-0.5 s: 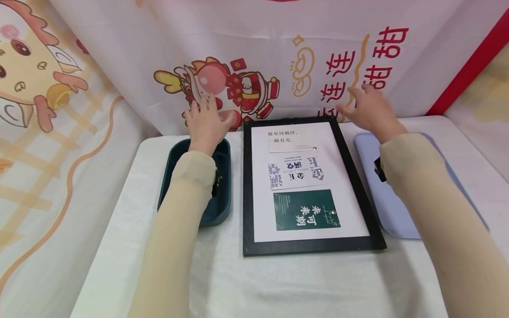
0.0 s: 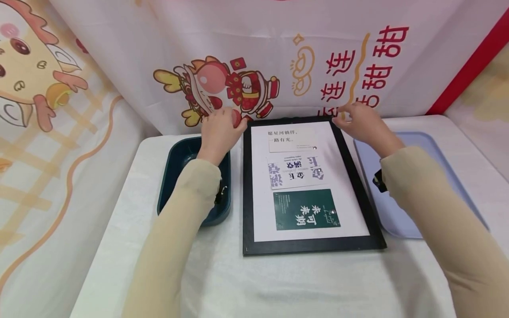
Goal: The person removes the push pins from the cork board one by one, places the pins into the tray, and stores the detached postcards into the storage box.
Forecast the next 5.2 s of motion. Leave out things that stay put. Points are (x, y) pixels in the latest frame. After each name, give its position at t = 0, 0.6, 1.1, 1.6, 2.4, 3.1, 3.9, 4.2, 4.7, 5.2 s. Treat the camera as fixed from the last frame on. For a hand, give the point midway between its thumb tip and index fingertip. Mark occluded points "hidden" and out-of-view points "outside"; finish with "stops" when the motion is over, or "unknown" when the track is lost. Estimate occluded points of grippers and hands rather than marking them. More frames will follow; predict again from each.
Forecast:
left hand: (236, 116) (266, 148) (284, 175) (292, 194) (296, 208) (296, 210) unknown
right hand: (331, 115) (321, 146) (321, 166) (322, 182) (327, 209) stops

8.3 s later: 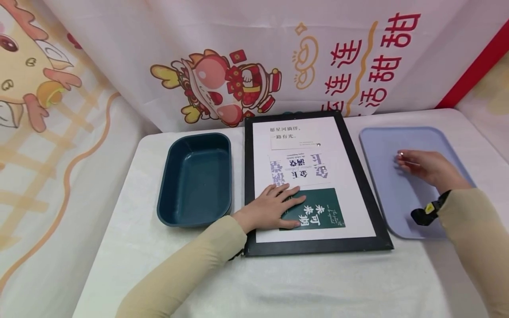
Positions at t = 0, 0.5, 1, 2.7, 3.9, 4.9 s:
small metal push pin: (400, 155) (393, 159) (389, 156) stops
right hand: (392, 152) (388, 154) (388, 153) (346, 145) (343, 150) (343, 150)

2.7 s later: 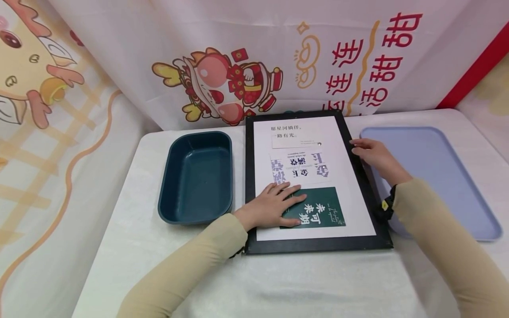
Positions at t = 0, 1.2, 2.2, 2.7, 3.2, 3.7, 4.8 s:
dark green postcard: (311, 208) (311, 208) (310, 206) (308, 204) (306, 203) (303, 195) (289, 154)

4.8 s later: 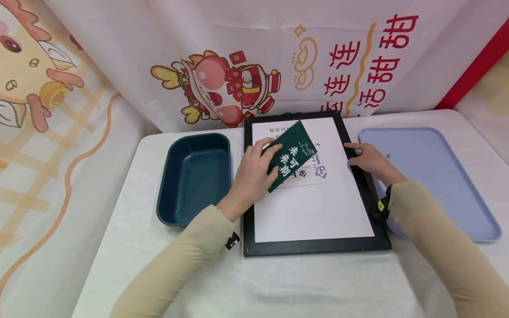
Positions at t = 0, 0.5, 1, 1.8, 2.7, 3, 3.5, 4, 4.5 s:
dark green postcard: (287, 155) (264, 143) (236, 143) (205, 151) (202, 168) (203, 170) (204, 173) stops
left hand: (276, 156) (251, 144) (224, 143) (194, 151) (192, 165) (193, 168) (194, 172) stops

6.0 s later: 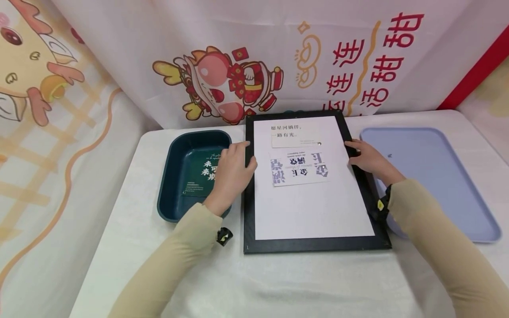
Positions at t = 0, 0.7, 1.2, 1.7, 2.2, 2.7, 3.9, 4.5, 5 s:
left hand: (249, 150) (270, 165) (275, 170) (279, 168) stops

